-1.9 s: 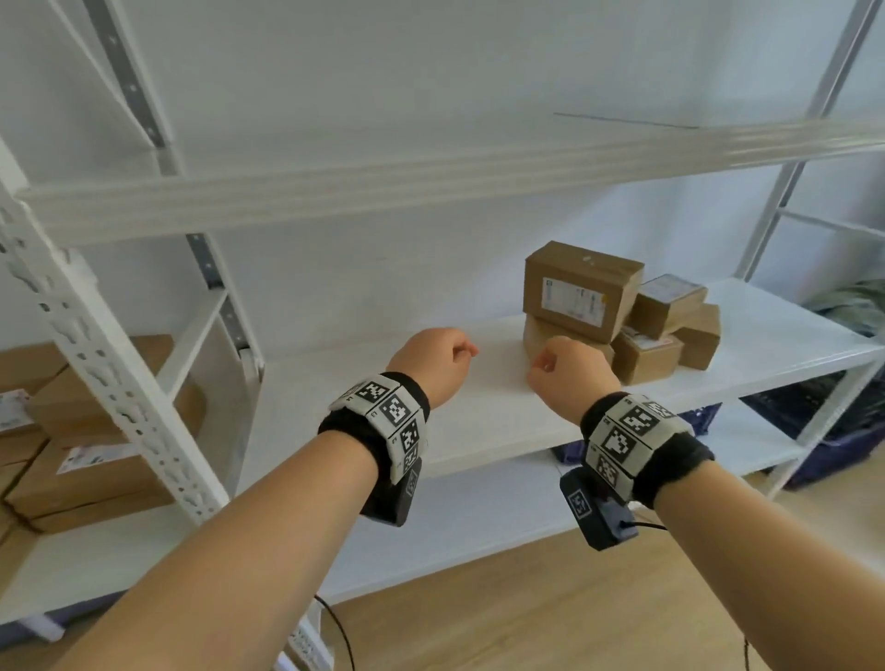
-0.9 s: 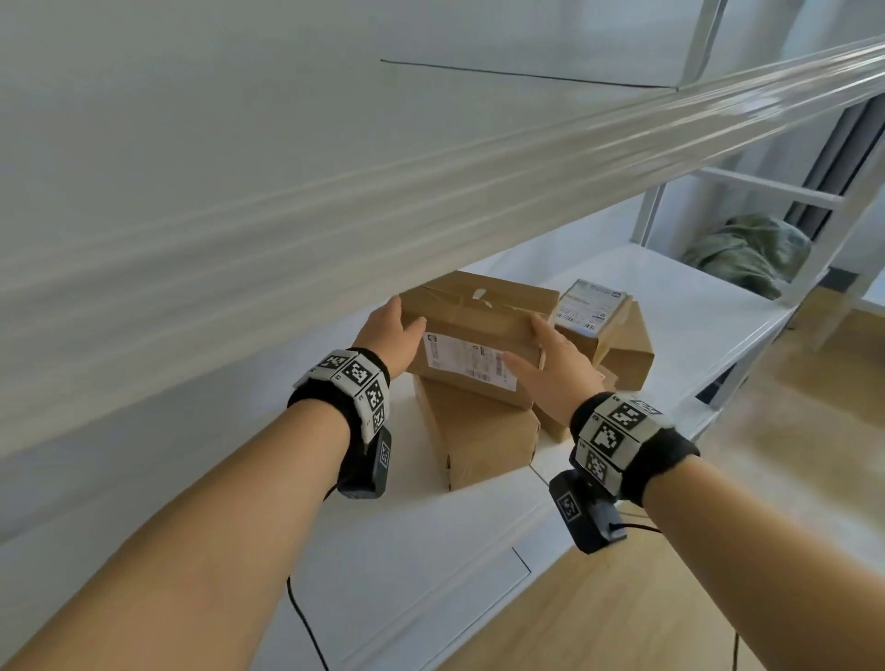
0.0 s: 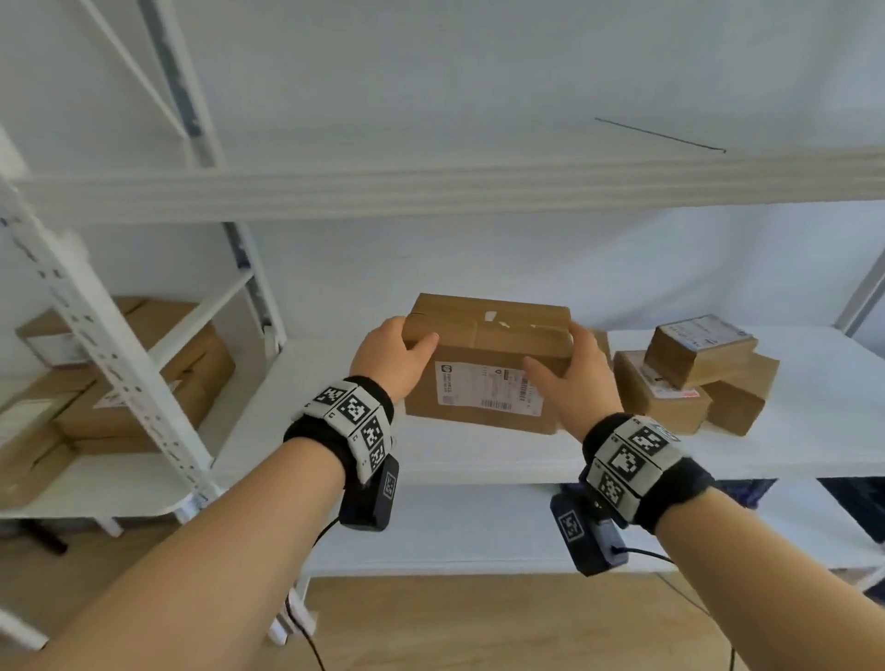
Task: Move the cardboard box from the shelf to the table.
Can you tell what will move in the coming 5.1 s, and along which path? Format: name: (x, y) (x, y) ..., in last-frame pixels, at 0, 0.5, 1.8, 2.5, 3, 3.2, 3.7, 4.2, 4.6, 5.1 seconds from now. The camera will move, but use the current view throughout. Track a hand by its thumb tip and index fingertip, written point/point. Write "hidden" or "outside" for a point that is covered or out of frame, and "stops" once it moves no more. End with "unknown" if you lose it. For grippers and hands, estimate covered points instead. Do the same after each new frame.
large taped cardboard box with label: (488, 362) (211, 418) outside (8, 359) (21, 369) stops
left hand: (434, 330)/(423, 336) (110, 393)/(103, 392) outside outside outside outside outside (42, 437)/(56, 448) (260, 414)/(271, 423) (462, 378)/(465, 390)
right hand: (523, 358)/(561, 322) (218, 398)/(283, 348) outside/(8, 335) outside/(34, 354) outside/(27, 344) outside/(22, 355) (19, 403)/(18, 405) (110, 468)/(112, 468) (327, 453)/(323, 452) (530, 414)/(523, 418)

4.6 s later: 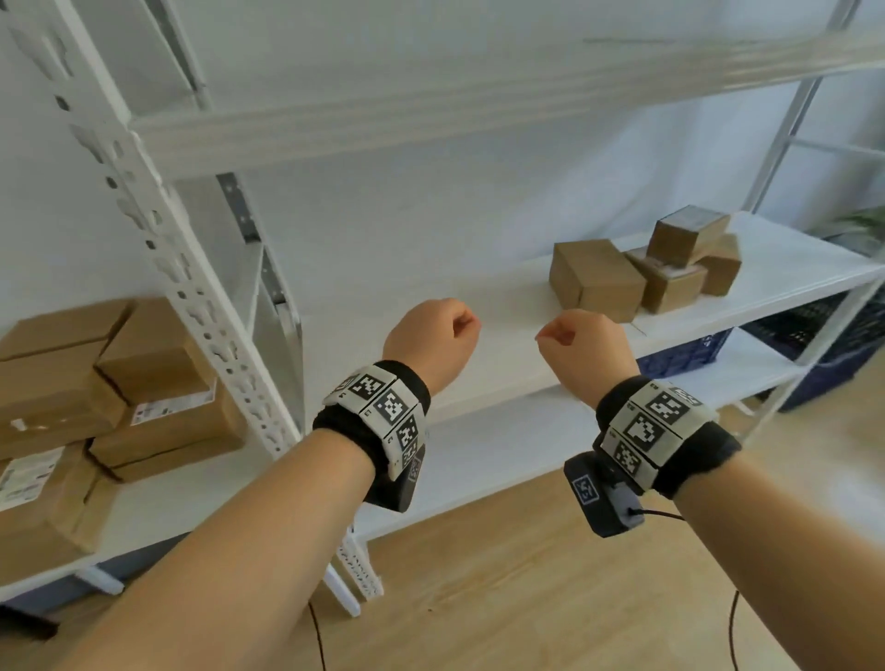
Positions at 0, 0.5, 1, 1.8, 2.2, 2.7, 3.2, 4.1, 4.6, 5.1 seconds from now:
medium plain cardboard box: (596, 278) (596, 278) (600, 271) (574, 287) (528, 333) (409, 460) (237, 525) (146, 468) stops
left hand: (473, 318)/(473, 329) (597, 264)/(597, 275) (594, 268)/(579, 260) (587, 289)/(575, 292) (534, 319)/(521, 331) (396, 458)/(374, 476) (230, 544)/(175, 568) (165, 495)/(172, 490) (214, 462)/(223, 454) (391, 385)/(402, 385)
right hand: (547, 333)/(535, 337) (656, 280)/(649, 286) (639, 276)/(646, 262) (608, 281)/(613, 274) (558, 307)/(566, 307) (427, 422)/(439, 413) (259, 486)/(268, 473) (206, 459)/(198, 428) (269, 448)/(255, 447) (448, 376)/(432, 377)

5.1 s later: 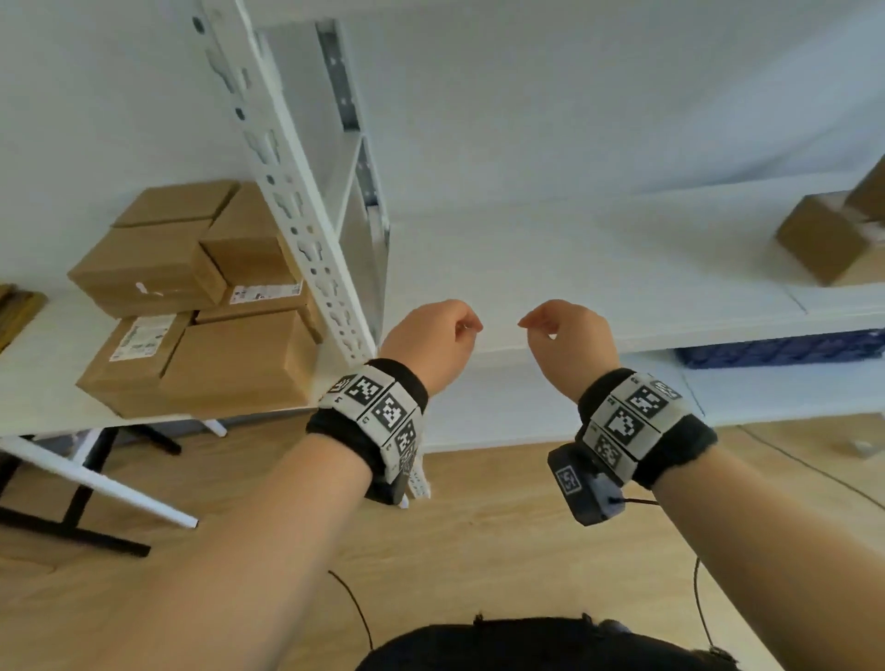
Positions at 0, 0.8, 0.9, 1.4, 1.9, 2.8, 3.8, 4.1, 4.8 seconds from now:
small cardboard box with white and blue label: (871, 190) (871, 190) (871, 190) (871, 190) outside (823, 185) (347, 343) (217, 337) outside
left hand: (469, 323)/(481, 324) (816, 230)/(819, 239) (828, 215)/(833, 223) outside/(884, 181) outside (814, 201)/(793, 192) (334, 387)/(312, 357) (196, 374)/(170, 351) outside
right hand: (537, 324)/(518, 322) outside outside outside outside (883, 190)/outside (395, 346)/(398, 313) (259, 345)/(261, 308) (33, 341)/(40, 316)

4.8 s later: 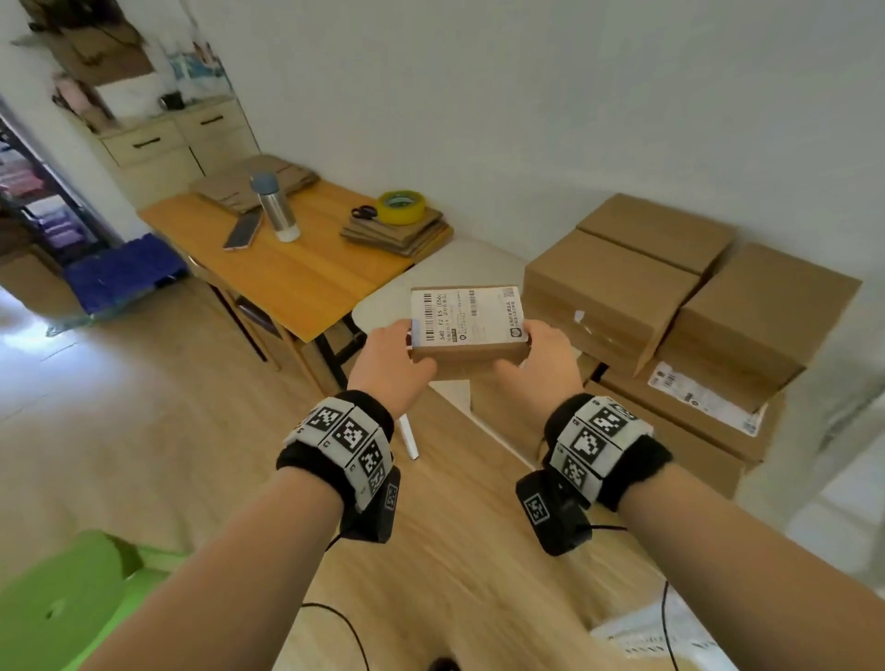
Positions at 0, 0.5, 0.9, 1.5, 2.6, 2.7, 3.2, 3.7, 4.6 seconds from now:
small cardboard box with white and blue label: (467, 329) (439, 305) (462, 316) (473, 336) stops
left hand: (429, 360)/(435, 336) (415, 320)/(417, 318) (441, 318)/(434, 309) (480, 320)/(490, 322) unknown
right hand: (497, 355)/(510, 325) (458, 314)/(470, 307) (469, 304)/(478, 301) (520, 334)/(515, 336) unknown

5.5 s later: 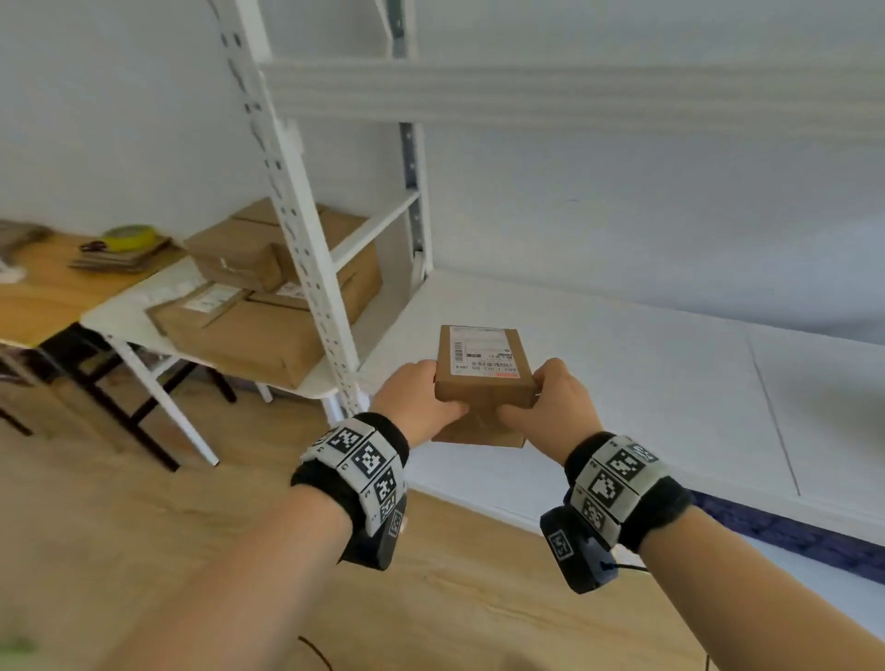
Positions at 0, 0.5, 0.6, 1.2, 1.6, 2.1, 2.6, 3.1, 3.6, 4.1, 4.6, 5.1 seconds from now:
small cardboard box with red-marked label: (483, 380) (281, 370) (262, 357) (197, 303) (144, 287) (151, 275) (158, 277) stops
left hand: (470, 400)/(462, 376) (259, 389)/(251, 370) (239, 374)/(231, 358) (173, 311)/(166, 295) (103, 288)/(106, 274) (115, 274)/(114, 266) (116, 267)/(111, 254) (81, 266)/(96, 264) (121, 276)/(138, 280) (251, 324)/(267, 329) (466, 420)/(481, 426) (717, 389)/(724, 398)
right hand: (504, 405)/(528, 385) (288, 380)/(309, 357) (270, 365)/(288, 342) (198, 304)/(214, 289) (127, 280)/(141, 273) (136, 270)/(148, 264) (147, 267)/(157, 261) (121, 276)/(128, 277) (150, 300)/(154, 300) (282, 375)/(278, 371) (521, 509)/(514, 498) (785, 462)/(770, 454)

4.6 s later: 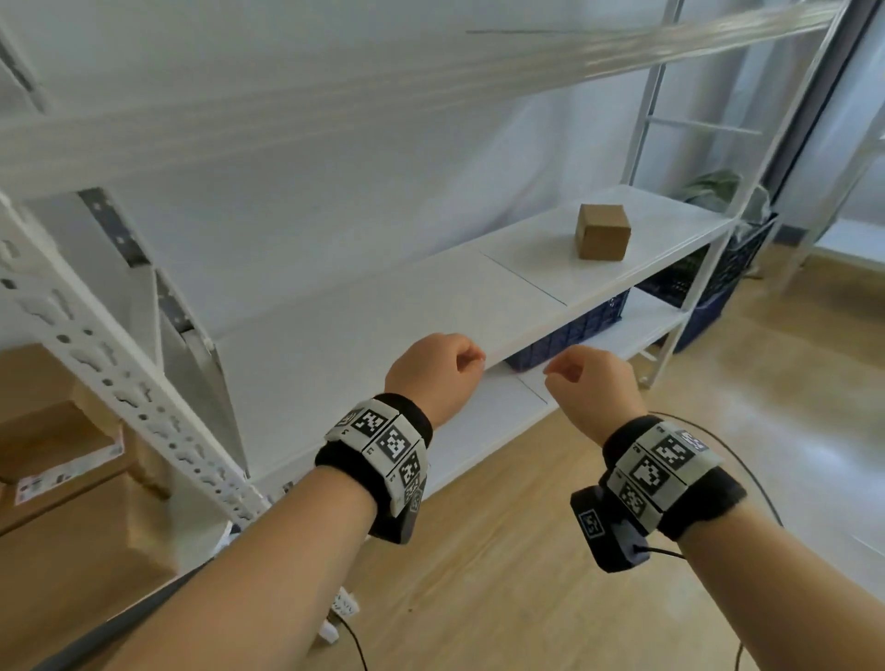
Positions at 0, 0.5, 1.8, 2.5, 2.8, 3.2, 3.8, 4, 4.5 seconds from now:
small plain cardboard box: (603, 231) (603, 231) (606, 218) (567, 246) (513, 290) (398, 388) (118, 498) (46, 527) (9, 496)
left hand: (477, 356)/(482, 357) (544, 256)/(546, 260) (596, 233)/(587, 235) (551, 262)/(548, 260) (499, 312)/(492, 304) (393, 426)/(387, 419) (105, 547)/(74, 538) (27, 585)/outside outside
right hand: (553, 371)/(543, 371) (592, 268)/(584, 270) (624, 235)/(619, 224) (590, 254)/(579, 232) (542, 297)/(524, 269) (435, 387)/(398, 352) (175, 482)/(124, 446) (104, 511)/(55, 475) (33, 545)/(36, 472)

